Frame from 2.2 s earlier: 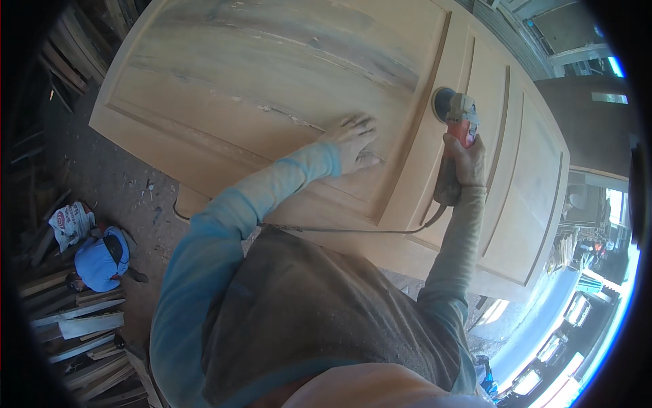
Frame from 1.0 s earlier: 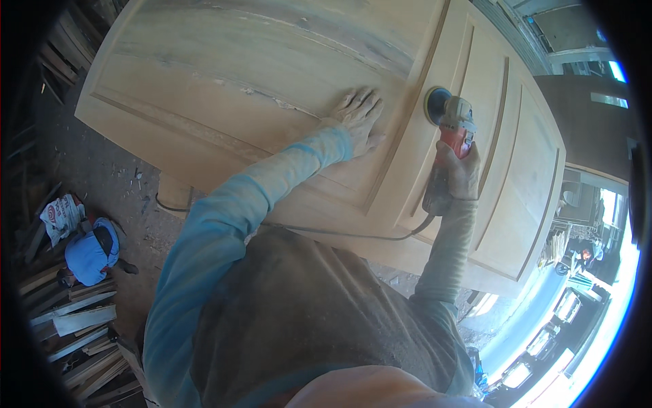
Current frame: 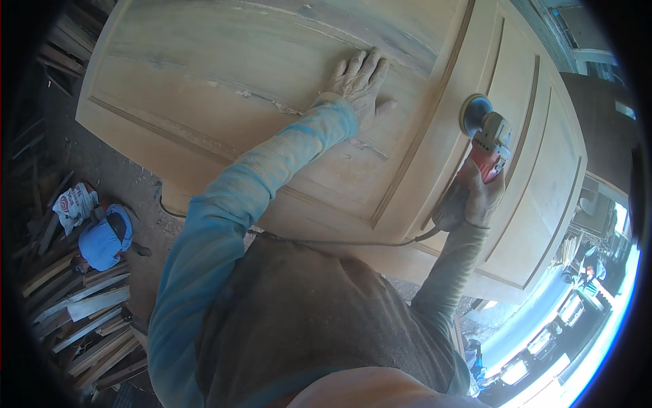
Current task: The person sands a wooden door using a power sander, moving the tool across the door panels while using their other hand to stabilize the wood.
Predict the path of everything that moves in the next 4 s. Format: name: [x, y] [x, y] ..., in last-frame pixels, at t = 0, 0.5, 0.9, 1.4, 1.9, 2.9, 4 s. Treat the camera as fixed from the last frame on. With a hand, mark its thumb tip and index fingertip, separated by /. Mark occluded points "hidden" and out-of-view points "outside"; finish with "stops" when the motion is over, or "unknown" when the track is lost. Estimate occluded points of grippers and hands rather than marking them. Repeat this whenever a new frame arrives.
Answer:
red and grey power sander: [485, 158] [471, 151] [425, 148] [312, 213] [237, 238] [114, 117] [71, 96]
sander power cord: [346, 243] [346, 243] [350, 265] [278, 277] [100, 6] stops
left hand: [389, 100]/[383, 61] [386, 110]/[380, 74] [311, 259]/[315, 240] [229, 282]/[227, 264] [190, 219]/[189, 206] [95, 175]/[97, 174] [97, 102]/[99, 102]
right hand: [472, 160]/[486, 146] [456, 158]/[472, 140] [405, 160]/[424, 143] [288, 225]/[320, 200] [217, 245]/[243, 220] [103, 117]/[117, 103] [60, 111]/[76, 90]

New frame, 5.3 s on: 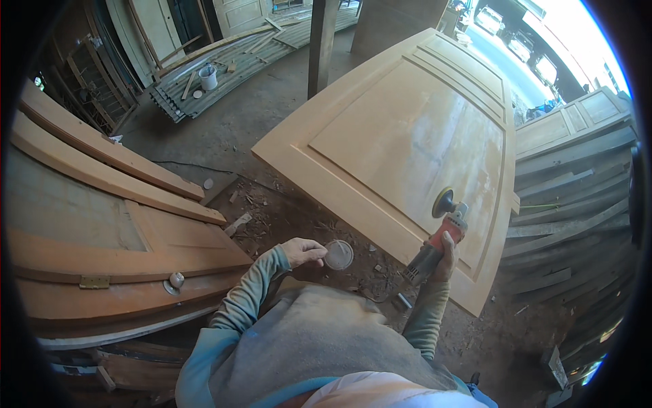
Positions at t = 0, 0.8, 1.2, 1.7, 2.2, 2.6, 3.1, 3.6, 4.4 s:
red and grey power sander: [443, 237] [415, 209] [397, 199] [380, 184] [399, 202] [341, 157] [346, 163] [410, 183] [385, 122]
left hand: [325, 253]/[325, 255] [422, 215]/[422, 226] [398, 210]/[398, 219] [378, 192]/[386, 202] [397, 212]/[399, 222] [341, 168]/[351, 178] [343, 170]/[353, 182] [409, 184]/[411, 202] [384, 125]/[394, 134]
right hand: [448, 232]/[439, 232] [412, 215]/[414, 213] [384, 202]/[405, 205] [369, 191]/[389, 197] [387, 207]/[404, 213] [337, 165]/[351, 166] [337, 168]/[351, 171] [395, 179]/[405, 189] [374, 127]/[384, 131]

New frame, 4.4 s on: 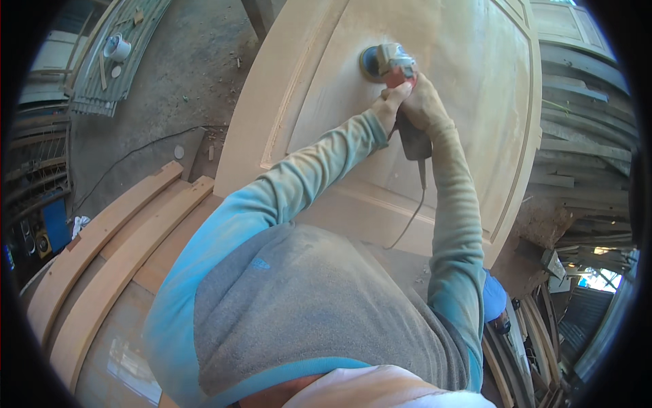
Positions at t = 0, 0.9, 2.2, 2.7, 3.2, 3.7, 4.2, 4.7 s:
red and grey power sander: [399, 80] [375, 65] [385, 22] [413, 30] [381, 33] [375, 49] [401, 32] [408, 63]
left hand: [402, 94]/[414, 95] [385, 73]/[392, 65] [395, 21]/[399, 29] [424, 32]/[429, 33] [390, 38]/[398, 47] [383, 62]/[390, 65] [411, 36]/[417, 48] [382, 114]/[376, 106]
right hand: [385, 97]/[397, 89] [376, 77]/[378, 60] [380, 23]/[386, 14] [412, 31]/[408, 28] [374, 42]/[380, 42] [370, 58]/[375, 52] [395, 42]/[400, 37] [405, 81]/[411, 67]

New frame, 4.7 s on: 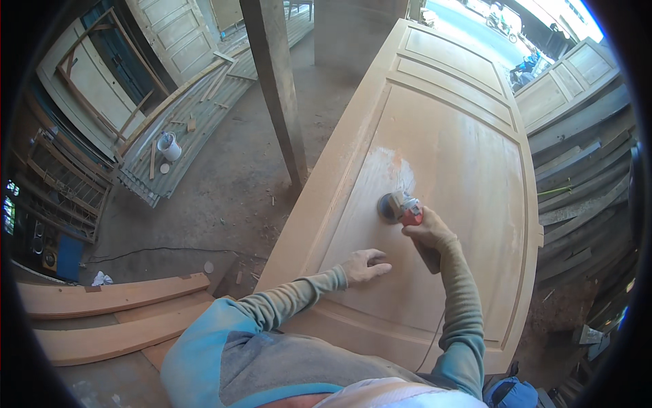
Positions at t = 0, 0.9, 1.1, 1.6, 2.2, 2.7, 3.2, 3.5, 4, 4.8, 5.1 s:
red and grey power sander: [410, 214] [412, 182] [441, 180] [425, 208] [455, 204] [421, 245] [394, 229] [395, 199] [452, 215] [352, 299] [374, 258]
left hand: [388, 261]/[385, 254] [296, 206]/[292, 215] [298, 207]/[293, 215] [295, 204]/[291, 211] [294, 201]/[288, 207] [293, 200]/[288, 206] [289, 199]/[287, 212] [288, 197]/[288, 208] [286, 196]/[283, 207] stops
right hand: [407, 230]/[413, 216] [411, 192]/[417, 186] [434, 190]/[438, 186] [423, 222]/[426, 212] [449, 218]/[452, 210] [421, 257]/[423, 241] [392, 244]/[394, 229] [390, 215]/[395, 206] [445, 230]/[448, 222] [358, 309]/[367, 291] [366, 275]/[375, 263]

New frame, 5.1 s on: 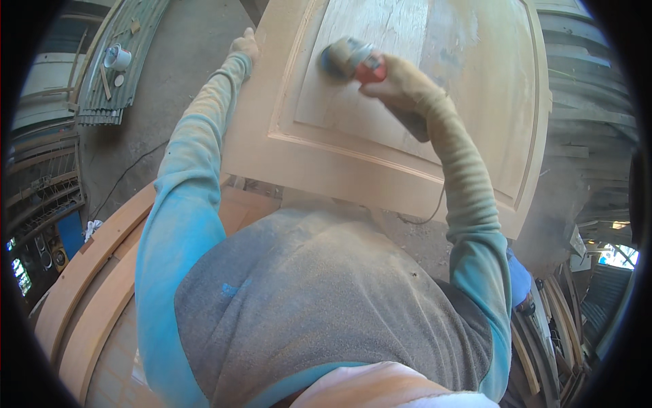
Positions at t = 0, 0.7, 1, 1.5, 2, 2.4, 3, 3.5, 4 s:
red and grey power sander: [369, 69] [410, 138] [482, 112] [421, 186] [419, 174] [468, 228] [418, 402] [461, 282] [363, 98]
sander power cord: [433, 214] [433, 214] [433, 214] [433, 214] [433, 214] [340, 168] [360, 239] [270, 166] [163, 147]
white power strip: hidden hidden hidden hidden hidden hidden [412, 129] [412, 129] [343, 152]
left hand: [248, 27]/[243, 45] [241, 31]/[236, 49] [247, 29]/[245, 47] [263, 47]/[275, 61] [283, 179]/[290, 163] [292, 169]/[300, 151] [345, 182]/[354, 178] [204, 118]/[205, 115] [123, 143]/[130, 141]
right hand: [362, 90]/[371, 77] [414, 153]/[423, 136] [475, 117]/[479, 103] [433, 171]/[432, 157] [456, 183]/[465, 138] [503, 250]/[509, 216] outside [483, 305]/[494, 277] [386, 84]/[386, 72]

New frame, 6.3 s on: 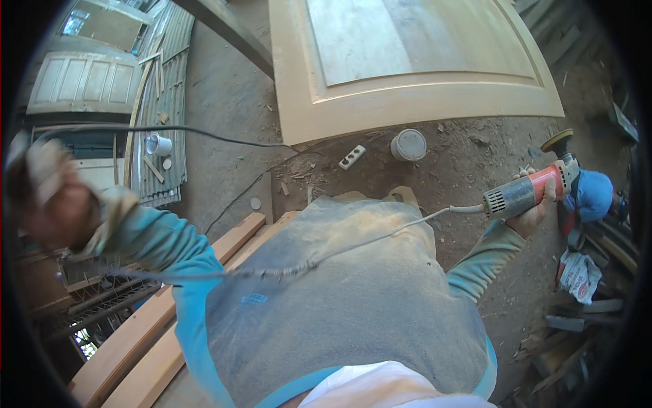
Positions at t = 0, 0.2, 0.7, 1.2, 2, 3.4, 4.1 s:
red and grey power sander: [535, 187] [535, 190] [559, 194] [545, 113] [410, 76] [338, 6] [365, 36]
sander power cord: [255, 272] [212, 331] [353, 294] [353, 294] [353, 294] [353, 294] hidden
right hand: [552, 182]/[543, 168] [552, 182]/[542, 168] [576, 187]/[567, 171] [553, 102]/[533, 74] [409, 44]/[435, 43] outside [346, 20]/[377, 39]

